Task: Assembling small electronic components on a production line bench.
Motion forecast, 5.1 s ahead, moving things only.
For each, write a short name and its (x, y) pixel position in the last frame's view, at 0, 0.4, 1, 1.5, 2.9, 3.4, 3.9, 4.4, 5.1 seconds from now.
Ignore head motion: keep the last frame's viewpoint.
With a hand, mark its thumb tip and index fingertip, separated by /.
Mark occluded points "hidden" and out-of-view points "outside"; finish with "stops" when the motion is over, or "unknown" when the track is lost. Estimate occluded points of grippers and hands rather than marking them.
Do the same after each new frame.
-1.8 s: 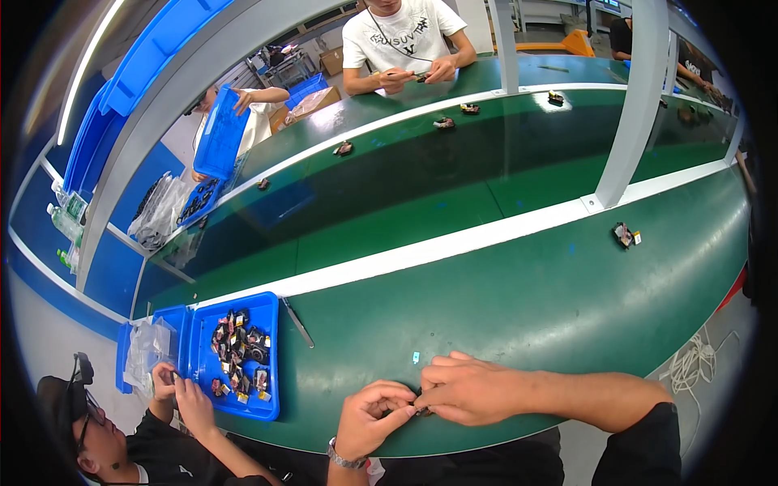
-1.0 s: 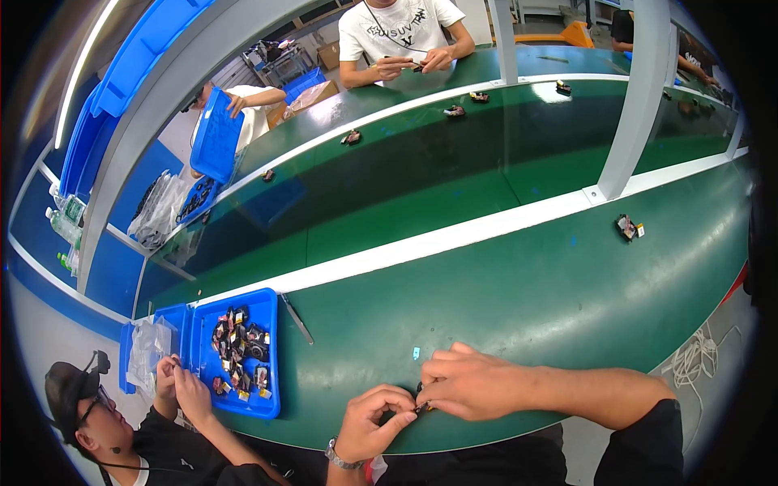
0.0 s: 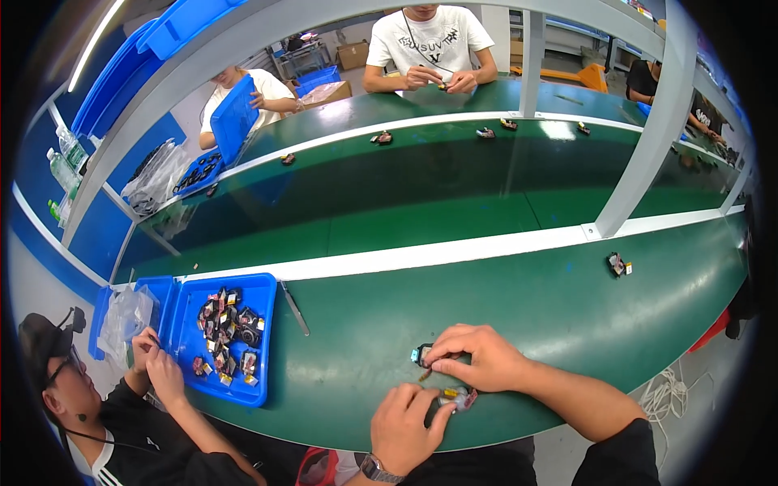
black electronic module with wired battery: (424, 356) (429, 355) (418, 378) (414, 388) (405, 388) stops
left hand: (447, 404)/(433, 394) (423, 372)/(414, 351) (413, 382)/(411, 368) (404, 399)/(401, 379) (393, 394)/(390, 377) (396, 395)/(394, 380) (394, 393)/(396, 378) unknown
right hand: (436, 367)/(427, 361) (446, 381)/(437, 380) (435, 392)/(433, 387) (421, 402)/(426, 395) (411, 404)/(405, 392) (412, 404)/(405, 395) (411, 404)/(400, 395) (416, 400)/(408, 392) (418, 397)/(418, 386)

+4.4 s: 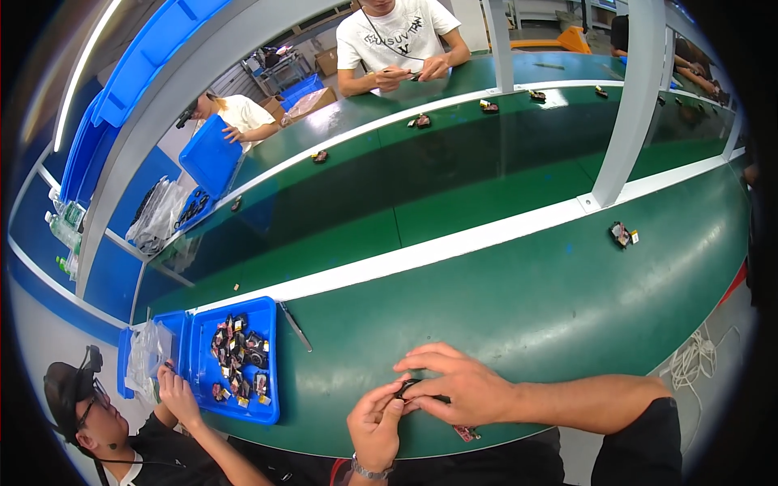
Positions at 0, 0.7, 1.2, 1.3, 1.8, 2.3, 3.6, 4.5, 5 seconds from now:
black electronic module with wired battery: (408, 390) (406, 390) (411, 389) (413, 389) (404, 399) (406, 395) (426, 400) (439, 389) (441, 390)
right hand: (417, 405)/(409, 397) (419, 401)/(417, 391) (422, 400)/(418, 392) (421, 398)/(416, 393) (411, 402)/(412, 400) (414, 398)/(414, 396) (422, 402)/(419, 399) (433, 400)/(427, 393) (432, 399)/(430, 391)

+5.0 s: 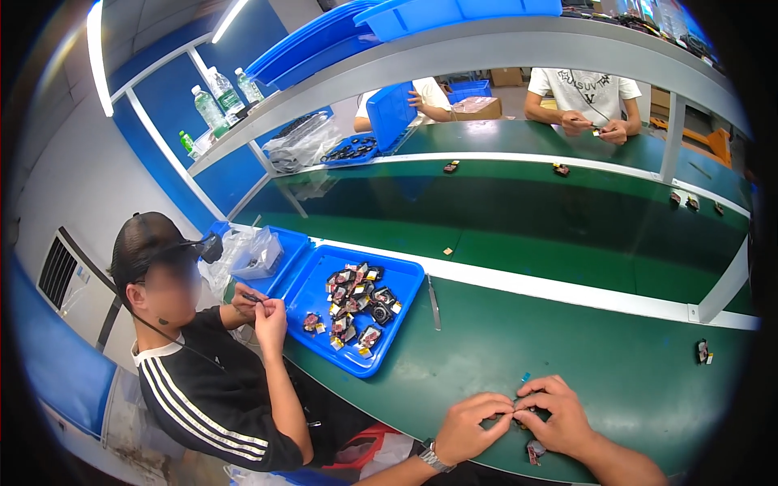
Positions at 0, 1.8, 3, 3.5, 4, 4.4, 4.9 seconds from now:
black electronic module with wired battery: (520, 414) (544, 403) hidden hidden hidden hidden hidden
left hand: (508, 415)/(509, 408) (444, 391)/(447, 395) (307, 330)/(306, 323) (287, 331)/(289, 335) (390, 403)/(396, 394) outside (298, 328)/(300, 327)
right hand: (516, 418)/(518, 409) (565, 354)/(569, 351) (320, 262)/(339, 264) (368, 276)/(375, 284) (372, 380)/(370, 378) (367, 445)/(355, 437) (284, 252)/(276, 250)

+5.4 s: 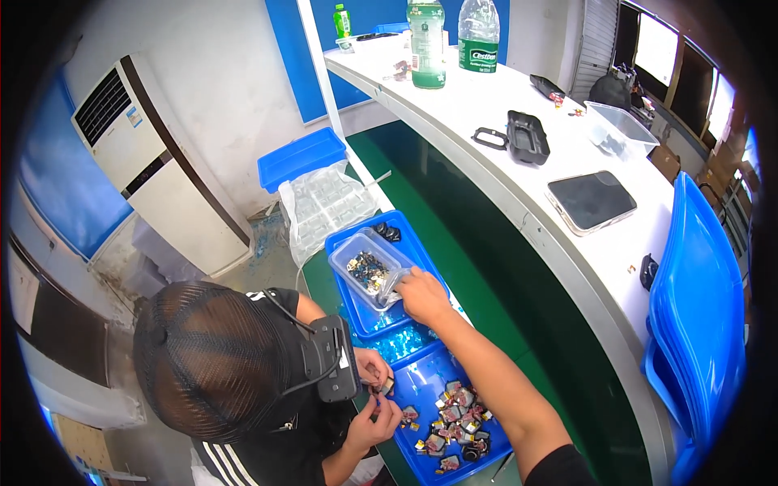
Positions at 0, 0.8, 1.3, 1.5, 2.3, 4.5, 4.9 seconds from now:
left hand: (372, 398)/(379, 400) (376, 409)/(379, 410) (373, 416)/(377, 417) (372, 411)/(376, 415) (369, 411)/(372, 408) (302, 323)/(304, 313) (364, 425)/(373, 425)
right hand: (405, 294)/(398, 289) (394, 289)/(394, 288) (394, 284)/(394, 284) (396, 283)/(396, 283) (411, 279)/(411, 276) outside outside

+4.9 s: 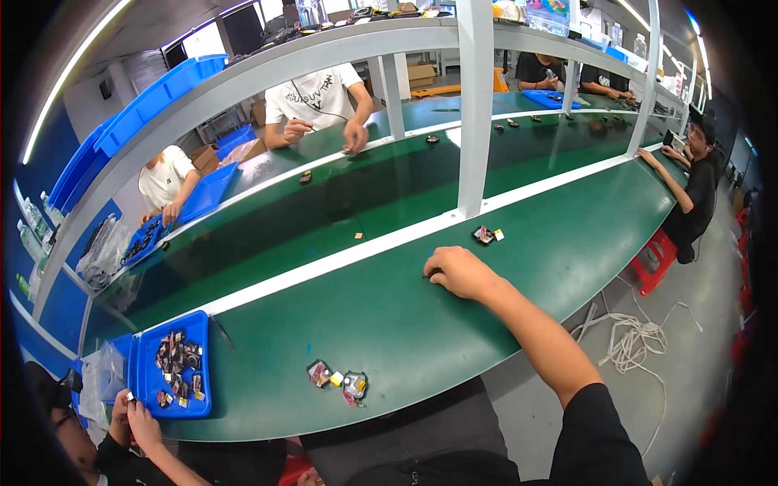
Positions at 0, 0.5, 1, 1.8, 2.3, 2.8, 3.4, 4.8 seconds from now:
left hand: (250, 466)/(252, 459) (307, 471)/(305, 463) (347, 449)/(353, 437) (366, 402)/(358, 378) (354, 398)/(351, 383) (348, 400)/(348, 389) (339, 401)/(338, 389) (323, 389)/(320, 382)
right hand: (436, 281)/(431, 275) (439, 265)/(427, 259) (402, 255)/(393, 252) (377, 346)/(360, 330) (359, 360)/(355, 355) (423, 273)/(424, 272) (423, 287)/(422, 265) (341, 384)/(331, 372)

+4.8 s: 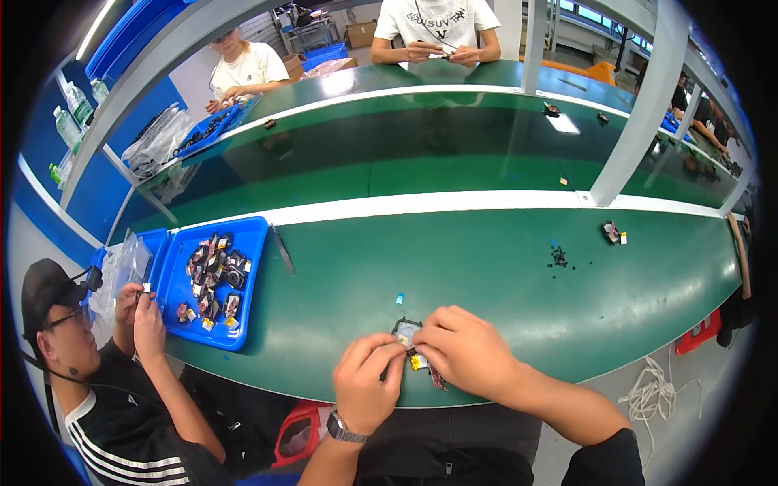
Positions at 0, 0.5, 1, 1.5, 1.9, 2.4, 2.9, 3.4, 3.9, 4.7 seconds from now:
black electronic module with wired battery: (436, 375) (436, 375) (445, 365) (443, 363) (440, 360) (465, 368) (514, 373) (516, 376) (505, 376) (480, 381)
single tiny black part: hidden hidden hidden hidden hidden hidden hidden hidden (473, 359) (472, 382)
left hand: (396, 353)/(398, 344) (399, 358)/(398, 345) (397, 368)/(396, 357) (422, 382)/(423, 377) (426, 382)/(428, 374) (436, 390)/(450, 376) (530, 281)/(535, 272) (539, 274)/(538, 273) (466, 358)/(468, 354) (462, 386)/(459, 374)
right hand: (423, 353)/(416, 336) (426, 346)/(424, 342) (458, 379)/(450, 347) (447, 386)/(444, 372) (443, 382)/(440, 369) (464, 388)/(462, 378) (514, 370)/(514, 362) (512, 370)/(509, 363) (512, 373)/(509, 365) (489, 385)/(489, 378)

